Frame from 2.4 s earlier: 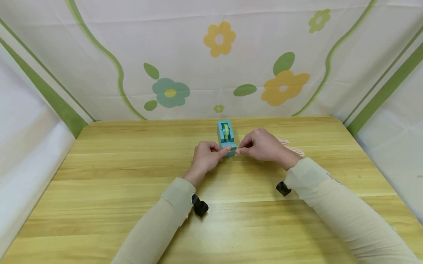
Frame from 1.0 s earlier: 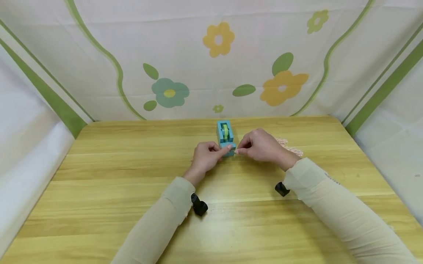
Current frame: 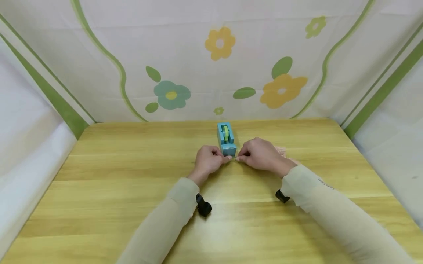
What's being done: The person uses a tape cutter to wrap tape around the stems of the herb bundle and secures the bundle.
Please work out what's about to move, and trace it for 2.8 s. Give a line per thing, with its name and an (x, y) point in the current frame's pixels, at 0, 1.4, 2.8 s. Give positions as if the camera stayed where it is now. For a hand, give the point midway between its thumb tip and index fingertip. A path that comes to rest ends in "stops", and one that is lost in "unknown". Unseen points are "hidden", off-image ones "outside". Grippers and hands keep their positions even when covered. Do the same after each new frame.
herb bundle with pale pink flowers: (235, 157) (240, 158) (240, 171)
left hand: (227, 159) (226, 161) (202, 177)
right hand: (238, 159) (247, 161) (271, 166)

